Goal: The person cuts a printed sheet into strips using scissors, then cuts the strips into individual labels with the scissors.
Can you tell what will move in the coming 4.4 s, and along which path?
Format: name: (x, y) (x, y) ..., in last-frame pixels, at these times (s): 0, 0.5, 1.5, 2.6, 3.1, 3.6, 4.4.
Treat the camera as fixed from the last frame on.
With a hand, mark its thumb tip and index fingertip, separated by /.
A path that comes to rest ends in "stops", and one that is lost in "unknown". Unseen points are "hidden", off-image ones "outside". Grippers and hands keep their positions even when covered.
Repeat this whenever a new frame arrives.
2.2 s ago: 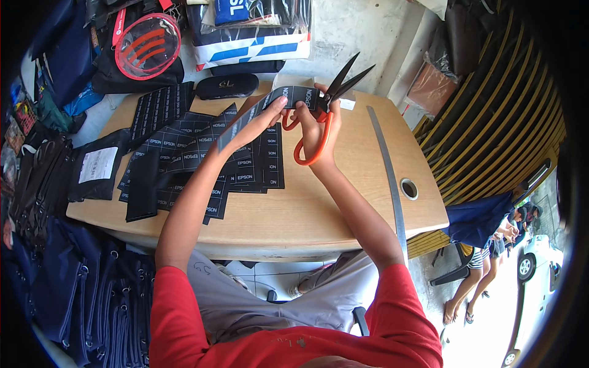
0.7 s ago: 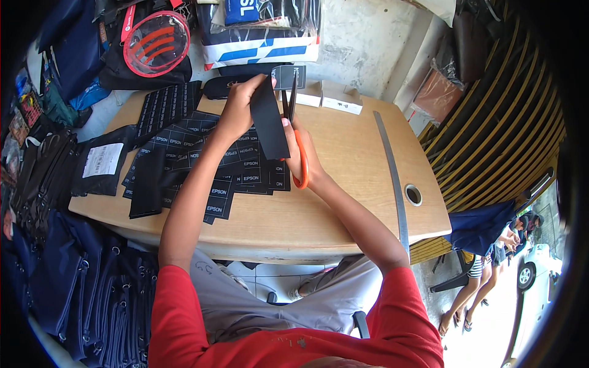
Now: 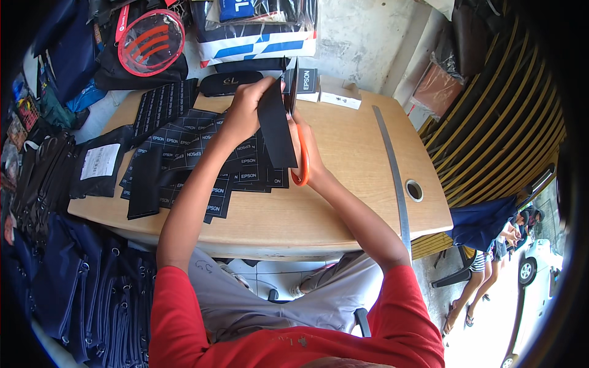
black EPSON label strip: (273, 112) (276, 113) (276, 114) (274, 113) (274, 113) (273, 112) (248, 90)
left hand: (284, 87)/(274, 96) (288, 93)/(272, 98) (290, 98)/(275, 94) (286, 89)/(280, 95) (285, 92)/(278, 92) (286, 88)/(271, 96) (282, 81)/(279, 102)
right hand: (285, 114)/(276, 112) (286, 113)/(277, 117) (284, 116)/(280, 118) (285, 114)/(280, 121) (286, 115)/(279, 122) (288, 115)/(278, 122) (289, 116)/(283, 131)

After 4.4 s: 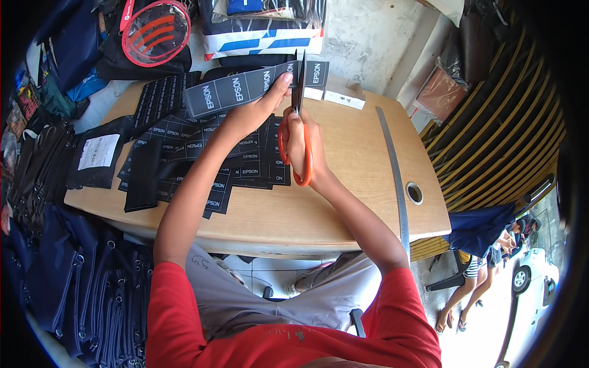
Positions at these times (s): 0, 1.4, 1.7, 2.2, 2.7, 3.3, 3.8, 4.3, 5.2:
black EPSON label strip: (253, 85) (263, 78) (264, 78) (262, 77) (263, 76) (264, 73) stops
left hand: (289, 77)/(284, 98) (288, 75)/(283, 88) (289, 76)/(284, 88) (290, 76)/(285, 88) (289, 76)/(288, 80) (290, 75)/(292, 75) (293, 75)/(289, 79) (293, 75)/(289, 80) (292, 74)/(293, 77)

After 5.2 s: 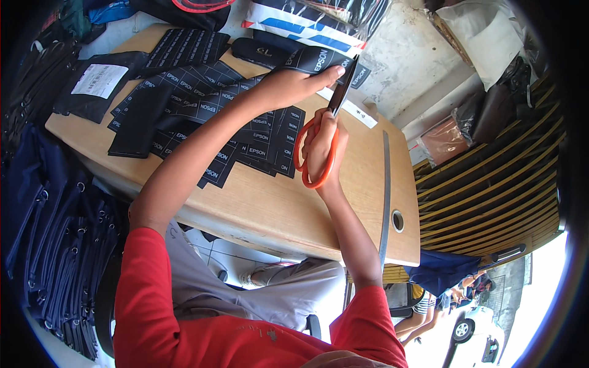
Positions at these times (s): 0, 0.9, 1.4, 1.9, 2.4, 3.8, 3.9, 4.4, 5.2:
orange-handled scissors: (332, 109) (404, 124) (386, 132) (381, 130) (374, 129) (381, 134) (382, 138) (380, 133) (384, 139)
black EPSON label strip: (315, 59) (309, 131) (306, 145) stops
single black EPSON label: hidden (336, 160) (336, 160) (340, 157) (464, 208) (458, 324) (455, 323) (453, 321) (451, 325)
left hand: (341, 74)/(334, 77) (310, 151)/(290, 148) (322, 160)/(304, 145) (337, 164)/(338, 155) (464, 219)/(452, 218) (459, 324)/(452, 314) (459, 322)/(454, 310) (453, 322)/(454, 318) (453, 323)/(459, 311)
right hand: (329, 112)/(312, 127) (403, 117)/(392, 127) (387, 128)/(374, 132) (383, 126)/(369, 126) (377, 126)/(364, 129) (378, 130)/(369, 133) stops

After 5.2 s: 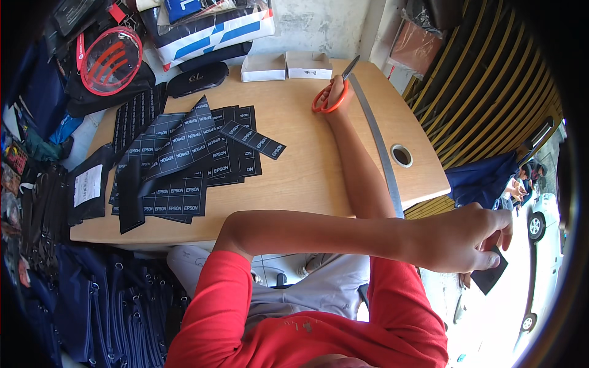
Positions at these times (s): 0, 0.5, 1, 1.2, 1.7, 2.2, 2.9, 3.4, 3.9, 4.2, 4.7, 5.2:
orange-handled scissors: (342, 80) (336, 78) (338, 79) (340, 78) (342, 76) (299, 73) (311, 112) (300, 78) (258, 94) (256, 101) (252, 106) (263, 86)
single black EPSON label: (489, 270) (493, 250) (498, 249) (502, 245) (361, 125) (267, 82) (327, 64) (255, 56) (162, 43) (163, 47) (176, 44) (180, 43)
left hand: (492, 264)/(496, 246) (495, 248)/(498, 239) (496, 257)/(496, 243) (500, 255)/(502, 239) (331, 81)/(327, 76) (257, 76)/(258, 77) (335, 43)/(341, 61) (254, 35)/(245, 41) (140, 27)/(140, 51) (144, 36)/(146, 46) (158, 32)/(164, 39) (159, 32)/(164, 39)
right hand: (332, 77)/(329, 82) (331, 76)/(326, 81) (332, 76)/(326, 82) (331, 77)/(329, 81) (336, 69)/(324, 75) (295, 68)/(285, 76) (305, 72)/(288, 74) (294, 73)/(288, 80) (261, 99)/(259, 120) (253, 112)/(261, 127) (248, 117)/(255, 130) (262, 95)/(252, 113)

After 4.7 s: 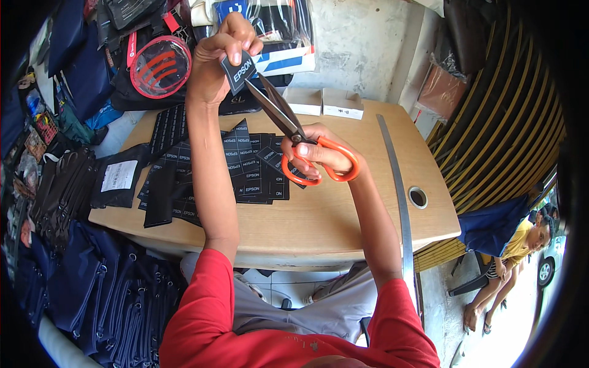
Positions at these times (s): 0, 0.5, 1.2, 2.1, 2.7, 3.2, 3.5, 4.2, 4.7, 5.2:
orange-handled scissors: (298, 139) (310, 124) (343, 97) (341, 99) (328, 117) (316, 118) (310, 125) (309, 124) (283, 137) (280, 138)
single black EPSON label: (240, 72) (243, 72) (321, 87) (271, 177) (279, 220) (270, 156) (280, 131) (277, 128) (256, 112) (251, 111)
left hand: (233, 62)/(236, 68) (235, 62)/(236, 68) (318, 94)/(322, 88) (299, 83)/(313, 82) (279, 251)/(278, 216) (277, 158)/(275, 161) (281, 127)/(283, 130) (286, 129)/(290, 137) (268, 115)/(272, 121) (265, 115)/(269, 117)
right hand: (294, 148)/(297, 160) (308, 131)/(296, 145) (328, 101)/(323, 102) (328, 101)/(328, 105) (316, 118)/(316, 119) (306, 119)/(305, 121) (296, 125)/(297, 121) (291, 132)/(295, 125) (278, 134)/(273, 148) (271, 139)/(271, 146)

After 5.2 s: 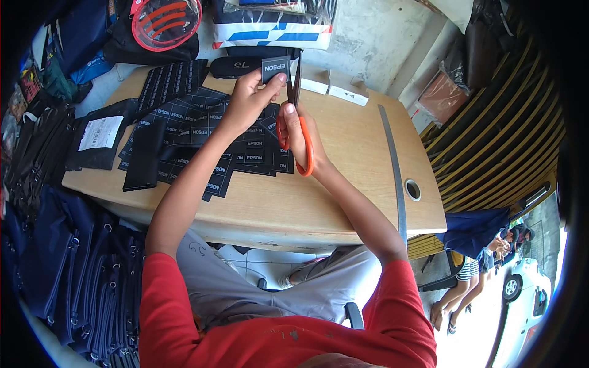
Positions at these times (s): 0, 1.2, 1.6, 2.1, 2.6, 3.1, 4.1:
left hand: (283, 79)/(285, 83) (290, 83)/(287, 93) stops
right hand: (285, 105)/(278, 114) (291, 100)/(282, 123) (292, 100)/(284, 124) (294, 100)/(286, 126) stops

